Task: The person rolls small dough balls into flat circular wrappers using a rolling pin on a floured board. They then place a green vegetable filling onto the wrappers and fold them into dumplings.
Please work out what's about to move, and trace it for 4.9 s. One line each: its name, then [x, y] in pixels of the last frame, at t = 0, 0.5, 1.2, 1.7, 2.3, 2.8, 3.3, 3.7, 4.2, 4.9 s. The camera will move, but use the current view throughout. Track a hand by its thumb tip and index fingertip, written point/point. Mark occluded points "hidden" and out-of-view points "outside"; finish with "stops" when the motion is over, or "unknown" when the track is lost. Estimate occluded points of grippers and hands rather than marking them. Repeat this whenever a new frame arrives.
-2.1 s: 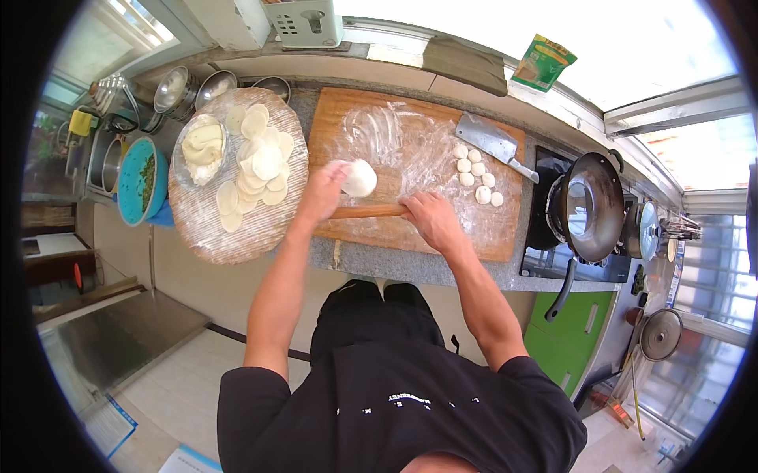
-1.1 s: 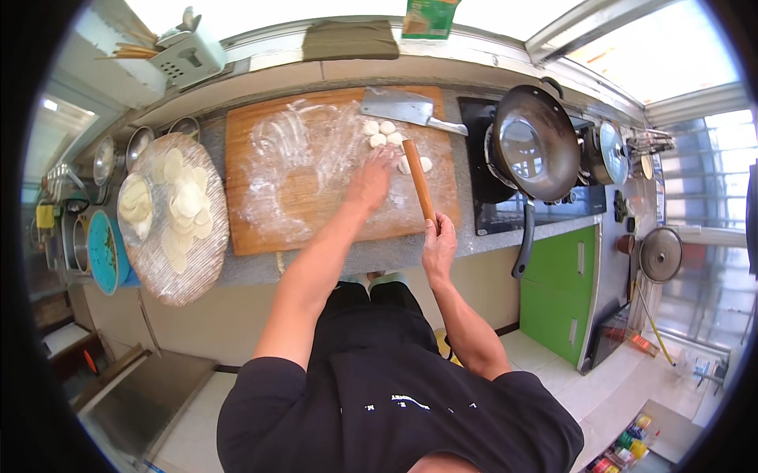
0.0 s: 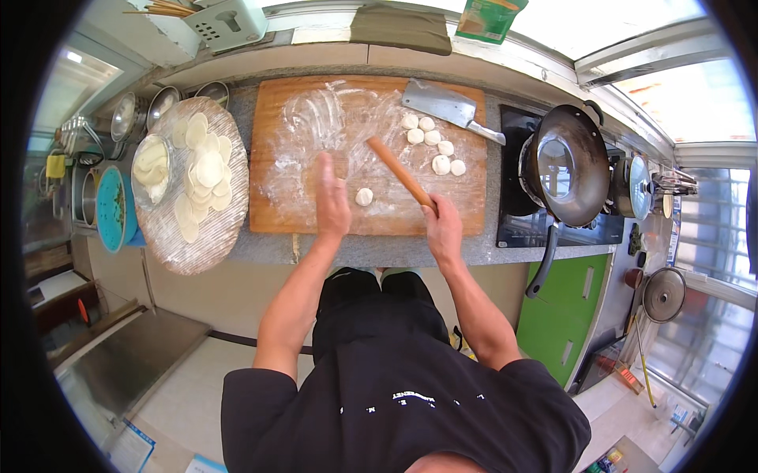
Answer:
wooden rolling pin: [403, 176] [367, 186] [362, 199] [360, 202] [350, 193] [354, 194] [356, 215] [342, 183] [353, 203] [352, 214]
small white dough piece: [364, 196] [364, 196] [368, 196] [350, 193] [350, 193] [353, 188] [345, 193] [345, 193] [348, 203] [350, 192]
left hand: [343, 180]/[331, 155] [350, 160]/[337, 134] [368, 204]/[371, 194] [324, 193]/[312, 177] [328, 177]/[312, 153] [347, 189]/[346, 185] [318, 177]/[315, 175] [314, 158]/[300, 139] [340, 221]/[345, 190] [344, 180]/[343, 180]
right hand: [424, 208]/[430, 198] [379, 178]/[394, 145] [383, 210]/[381, 185] [377, 206]/[370, 186] [355, 184]/[367, 146] [350, 200]/[366, 157] [375, 223]/[371, 207] [354, 170]/[360, 141] [354, 219]/[368, 174] [369, 223]/[367, 205]

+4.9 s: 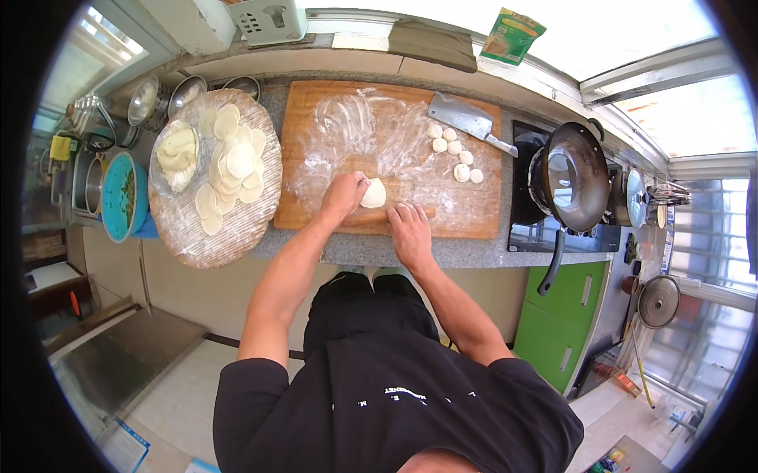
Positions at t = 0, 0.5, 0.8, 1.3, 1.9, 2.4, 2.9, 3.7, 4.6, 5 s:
wooden rolling pin: [375, 215] [379, 217] [386, 215] [487, 193] [440, 179] [428, 166] [402, 182] [403, 222] [382, 185] [399, 201]
small white dough piece: [373, 194] [287, 158] [245, 161] [238, 162] stops
small white dough piece: [462, 173] [462, 173] [462, 173] [464, 172] [430, 184] [402, 193] [402, 193] [409, 201] [398, 176] [398, 176]
left hand: [367, 183]/[365, 182] [269, 157]/[277, 157] [250, 170]/[234, 160] [456, 180]/[460, 169] [417, 183]/[409, 161] [394, 168]/[383, 149] [389, 162]/[375, 133] [403, 190]/[406, 181] [358, 158]/[338, 139] [394, 217]/[379, 187]
right hand: [391, 224]/[391, 207] [399, 227]/[400, 213] [407, 225]/[409, 212] [476, 223]/[486, 219] [449, 210]/[456, 202] [444, 195]/[450, 184] [410, 176]/[430, 144] [416, 227]/[413, 214] [382, 164]/[391, 129] [394, 215]/[403, 170]

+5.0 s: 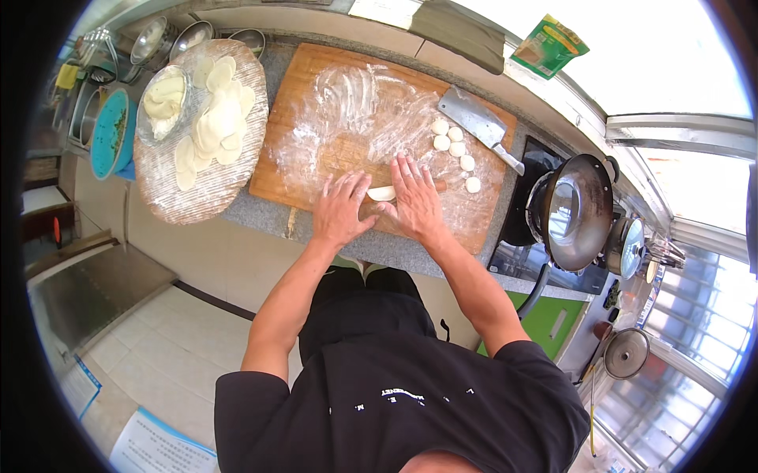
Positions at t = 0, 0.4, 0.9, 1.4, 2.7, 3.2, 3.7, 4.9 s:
wooden rolling pin: [385, 193] [381, 197] [383, 202] [357, 173] [374, 197] [363, 188] [427, 190] [433, 170]
small white dough piece: [381, 193] [386, 173] [377, 182] [377, 182] [374, 175] [225, 122] [219, 126] [219, 126]
left hand: [375, 208]/[367, 172] [377, 170]/[374, 170] [346, 183]/[333, 164] [330, 147]/[312, 127] [367, 161]/[366, 161] [208, 130]/[209, 122] [405, 146]/[408, 133] [384, 141]/[375, 118]
right hand: [376, 206]/[397, 160] [378, 221]/[398, 177] [398, 212]/[388, 196] [352, 158]/[361, 118] [403, 213]/[397, 196] [397, 207]/[393, 191] [430, 230]/[440, 217] [443, 211]/[450, 196]

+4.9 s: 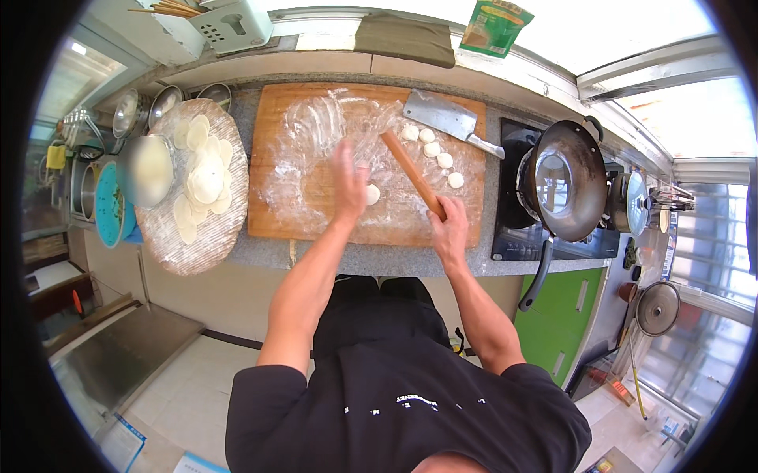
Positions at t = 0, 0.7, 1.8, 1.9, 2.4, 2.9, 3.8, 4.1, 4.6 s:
wooden rolling pin: [415, 176] [371, 178] [366, 203] [363, 198] [341, 172] [338, 179] [343, 189] [326, 161] [338, 173]
small white dough piece: [371, 194] [371, 194] [341, 168] [337, 176] [316, 166] stops
left hand: [361, 160]/[349, 140] [358, 146]/[346, 121] [333, 170]/[329, 167] [328, 173]/[324, 169] [318, 147]/[305, 128] [331, 187]/[324, 155] [299, 164]/[292, 157] [301, 136]/[287, 118] [330, 183]/[330, 156]
right hand: [433, 213]/[437, 198] [385, 160]/[405, 129] [386, 207]/[381, 196] [383, 201]/[378, 190] [352, 168]/[364, 138] [348, 178]/[363, 145] [355, 196]/[354, 180] [338, 148]/[347, 119] [347, 181]/[351, 151]

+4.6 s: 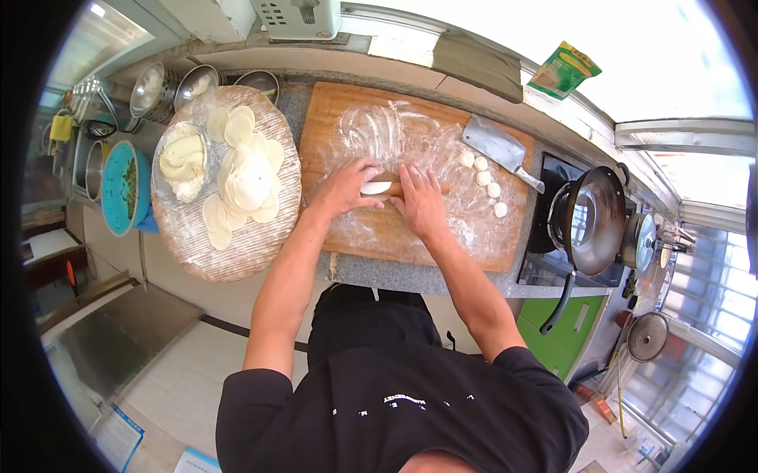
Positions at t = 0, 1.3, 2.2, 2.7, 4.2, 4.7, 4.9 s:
wooden rolling pin: [386, 188] [403, 251] [417, 230] [417, 218] [468, 207] [419, 228] [412, 208]
small white dough piece: [375, 188] [372, 199] [340, 181] [247, 187] stops
left hand: [377, 197]/[378, 168] [367, 205]/[362, 197] [314, 167]/[323, 161] [231, 175]/[217, 166] [444, 208]/[434, 175] [388, 219]/[379, 194] [387, 186]/[373, 159]
right hand: [394, 197]/[402, 168] [422, 258]/[421, 246] [440, 249]/[442, 236] [438, 239]/[442, 226] [475, 239]/[480, 229] [432, 235]/[434, 214] [424, 196]/[439, 164]

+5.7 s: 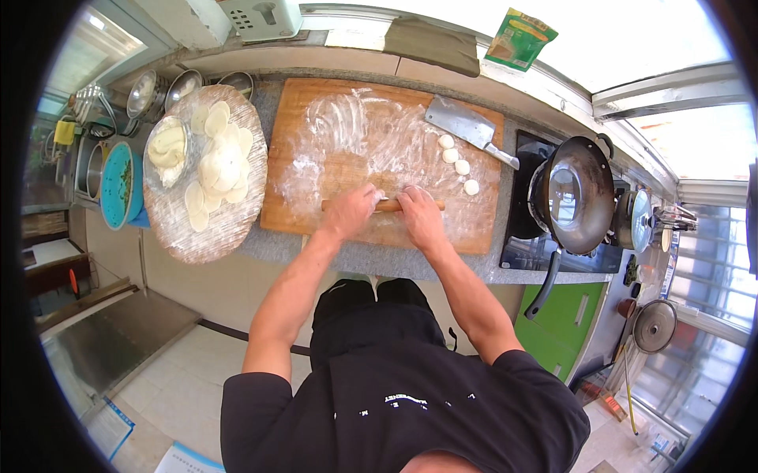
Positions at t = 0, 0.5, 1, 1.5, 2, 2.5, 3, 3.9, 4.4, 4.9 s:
wooden rolling pin: [384, 205] [368, 201] [348, 183] [362, 189] [364, 190] [368, 217] [367, 216] [405, 235] [406, 241] [394, 206]
small white dough piece: [380, 196] [353, 189] [353, 189] [358, 191] [354, 192] [350, 188] [309, 173] [223, 171] stops
small white dough piece: [450, 155] [450, 155] [450, 155] [450, 155] [450, 155] [450, 155] [450, 155] [447, 154] [391, 193] [387, 196]
left hand: [374, 202]/[378, 194] [329, 194]/[314, 178] [321, 162]/[304, 144] [349, 200]/[347, 189] [354, 208]/[353, 191] [342, 173]/[338, 173] [302, 167]/[300, 166] [433, 166]/[444, 154] [392, 201]/[392, 196] [363, 190]/[354, 171]
right hand: [397, 216]/[397, 195] [382, 208]/[380, 191] [353, 166]/[362, 130] [350, 203]/[368, 154] [363, 210]/[369, 158] [381, 225]/[378, 201] [387, 220]/[381, 206] [422, 245]/[424, 232] [426, 252]/[429, 237] [408, 214]/[407, 194]

